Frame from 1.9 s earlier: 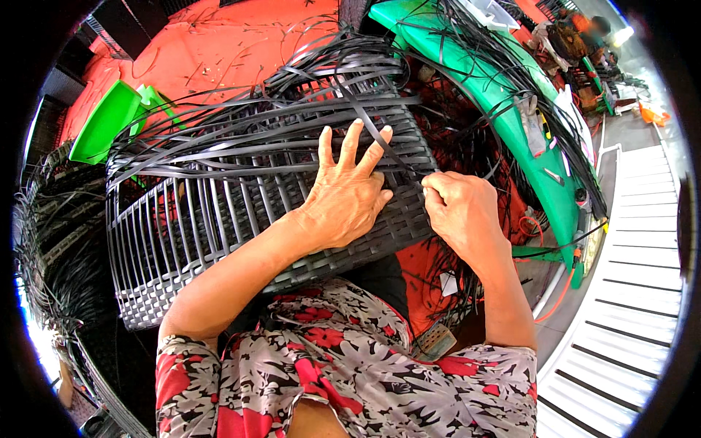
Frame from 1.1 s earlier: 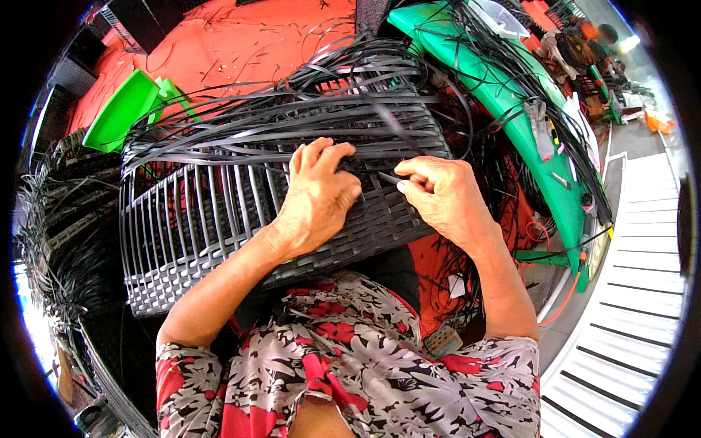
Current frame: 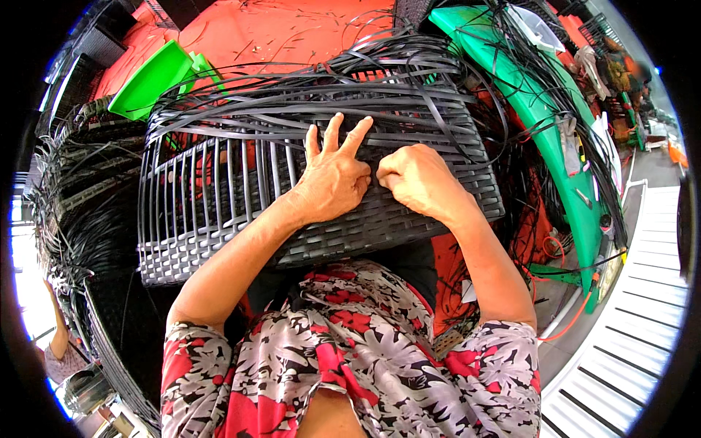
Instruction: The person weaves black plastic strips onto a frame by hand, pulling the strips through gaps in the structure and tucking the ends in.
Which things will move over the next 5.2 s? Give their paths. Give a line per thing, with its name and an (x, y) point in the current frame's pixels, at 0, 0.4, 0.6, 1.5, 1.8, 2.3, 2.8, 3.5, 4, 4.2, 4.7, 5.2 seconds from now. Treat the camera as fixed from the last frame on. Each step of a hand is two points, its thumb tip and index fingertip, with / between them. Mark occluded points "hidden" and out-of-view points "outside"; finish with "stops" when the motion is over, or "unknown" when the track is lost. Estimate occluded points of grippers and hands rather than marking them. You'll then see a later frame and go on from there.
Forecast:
black wicker frame: (312, 175) (308, 177) (305, 175) (296, 175) (284, 180) (284, 175) (286, 180) (256, 184) (261, 177) (246, 181) stops
black plastic strip: (375, 175) (351, 169) (341, 182) (305, 182) (282, 182) (280, 190) (269, 195) (238, 187) (246, 199) (225, 190) (220, 203) (218, 204)
left hand: (362, 181)/(360, 178) (341, 168)/(340, 163) (316, 194)/(323, 185) (287, 199)/(298, 186) (271, 185)/(271, 183) (269, 199)/(263, 188) (268, 197)/(264, 189) (228, 189)/(227, 188) (243, 211)/(245, 197) (223, 198)/(218, 196) (213, 206)/(211, 202) (215, 212)/(214, 205)
right hand: (388, 179)/(388, 177) (361, 178)/(354, 169) (360, 184)/(359, 177) (322, 185)/(332, 184) (297, 172)/(295, 162) (282, 186)/(288, 182) (274, 196)/(277, 191) (250, 190)/(244, 182) (249, 201)/(253, 196) (229, 193)/(229, 183) (224, 205)/(227, 201) (223, 205)/(222, 196)

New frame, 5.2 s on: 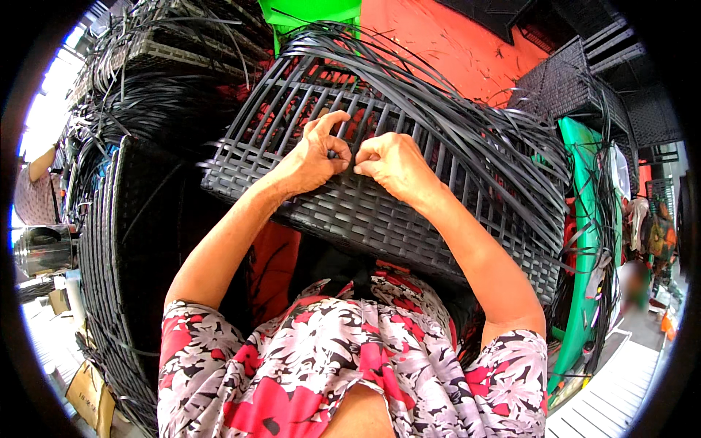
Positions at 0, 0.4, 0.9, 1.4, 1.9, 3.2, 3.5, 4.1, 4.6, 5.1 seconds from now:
black wicker frame: (392, 162) (385, 162) (378, 162) (378, 164) (370, 162) (361, 156) (361, 158) (349, 155) (343, 153) (339, 149)
black plastic strip: (353, 163) (324, 131) (318, 145) (327, 147) (302, 134) (286, 129) (284, 130) (272, 129) (274, 137) (288, 146)
left hand: (339, 167)/(343, 161) (302, 134)/(311, 126) (302, 141)/(306, 137) (311, 160)/(319, 149) (288, 134)/(289, 129) (275, 141)/(285, 127) (274, 143)/(281, 131) (242, 133)/(239, 138) (240, 140)/(238, 144) (232, 140)/(232, 145)
right hand: (362, 169)/(363, 160) (333, 143)/(340, 151) (325, 150)/(330, 146) (329, 152)/(327, 141) (305, 133)/(307, 135) (295, 130)/(301, 130) (291, 135)/(292, 132) (303, 117)/(301, 116) (315, 125)/(311, 124) (350, 140)/(351, 141)

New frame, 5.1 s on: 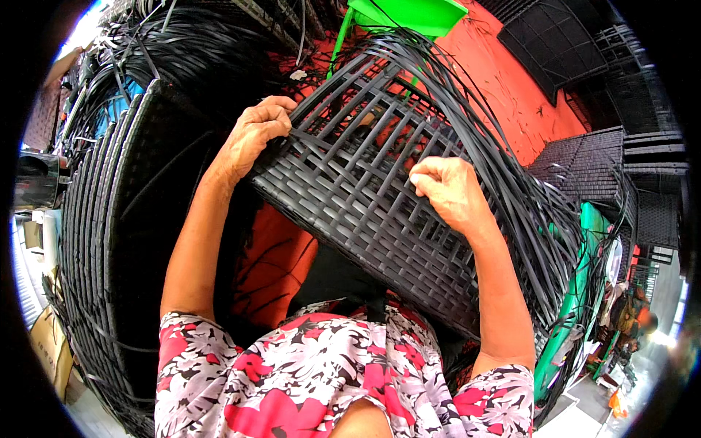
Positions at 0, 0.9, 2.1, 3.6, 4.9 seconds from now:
black plastic strip: (350, 160) (349, 180) (327, 144) (349, 125) (320, 115)
left hand: (286, 128)/(283, 134) (284, 126)/(282, 132) (297, 124)/(295, 128) (333, 129)/(339, 117) (309, 117)/(299, 108)
right hand: (418, 178)/(416, 178) (432, 227)/(424, 222) (357, 155)/(355, 145) (345, 130)/(345, 129) (323, 111)/(322, 115)

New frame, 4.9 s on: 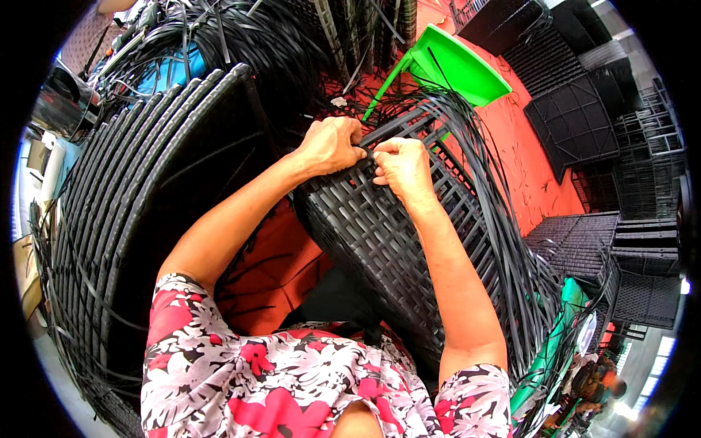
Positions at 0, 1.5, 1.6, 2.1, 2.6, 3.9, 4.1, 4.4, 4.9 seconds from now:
black wicker frame: (433, 230) (434, 235) (438, 236) (454, 272) (451, 278) (466, 291) (465, 287) (462, 282) (458, 277)
black plastic strip: (370, 154) (331, 124) (335, 164) (387, 216) (383, 215) (452, 282) (452, 279) (449, 274) (443, 268)
left hand: (360, 152)/(352, 141) (284, 39)/(280, 51) (314, 82)/(307, 103) (335, 112)/(331, 119) (310, 90)/(302, 96) (318, 91)/(307, 102) (298, 88)/(290, 97) (305, 88)/(301, 97) (307, 91)/(304, 98)
right hand: (376, 152)/(372, 154) (397, 333)/(430, 290) (398, 330)/(430, 289) (393, 319)/(426, 284) (394, 324)/(428, 293) (515, 363)/(511, 376) (516, 364)/(521, 369) (490, 360)/(500, 352) (489, 341)/(495, 325)

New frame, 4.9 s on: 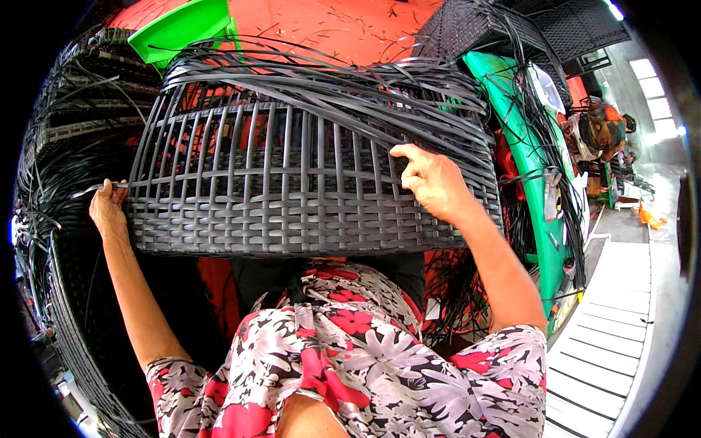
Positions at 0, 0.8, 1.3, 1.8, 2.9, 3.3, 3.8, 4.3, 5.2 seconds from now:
black wicker frame: (310, 162) (323, 168) (319, 172) (299, 162) (295, 159) (281, 157) (251, 161) (244, 163) (368, 153)
black plastic strip: (287, 171) (302, 180) (303, 184) (259, 184) hidden hidden hidden hidden hidden
left hand: (106, 180)/(110, 184) (100, 185)/(107, 188) (100, 188)/(106, 188) (108, 192)/(110, 193) (297, 262)/(290, 192) (322, 263)/(314, 187) (283, 262)/(262, 189) (231, 256)/(193, 192) (333, 169)/(351, 153)
right hand: (407, 184)/(395, 164) (438, 189)/(434, 184) (497, 151)/(491, 145) (462, 206)/(469, 192) (381, 256)/(379, 200) (402, 237)/(400, 186) (407, 238)/(402, 187) (402, 239)/(401, 186) (420, 225)/(431, 207)

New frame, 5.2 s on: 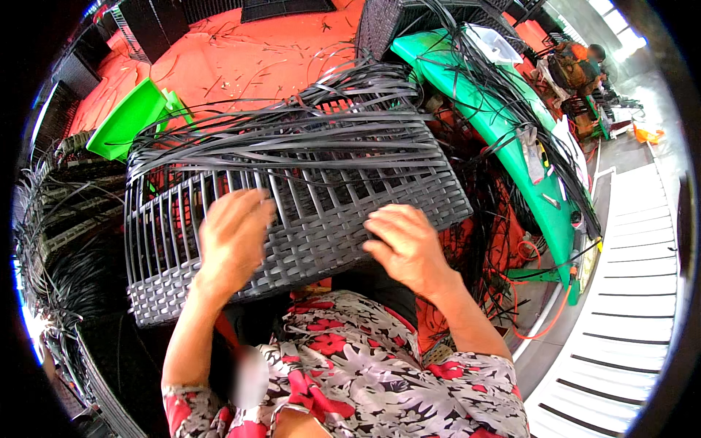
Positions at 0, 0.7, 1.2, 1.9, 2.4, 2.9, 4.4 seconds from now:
black wicker frame: (287, 197) (303, 194) (297, 195) (300, 202) stops
black plastic strip: hidden (286, 184) (249, 203) (370, 177) (465, 232) (436, 254) (398, 273)
left hand: (261, 223)/(268, 204) (356, 192)/(369, 177) (333, 207)/(340, 198) (333, 207)/(325, 224) (389, 268)/(381, 285) (393, 278)/(384, 286) (382, 279)/(378, 285)
right hand: (370, 245)/(374, 225) (452, 200)/(452, 181) (361, 193)/(365, 190) (490, 151)/(486, 137) (548, 203)/(525, 204) (475, 241)/(450, 244) (401, 282)/(402, 266)

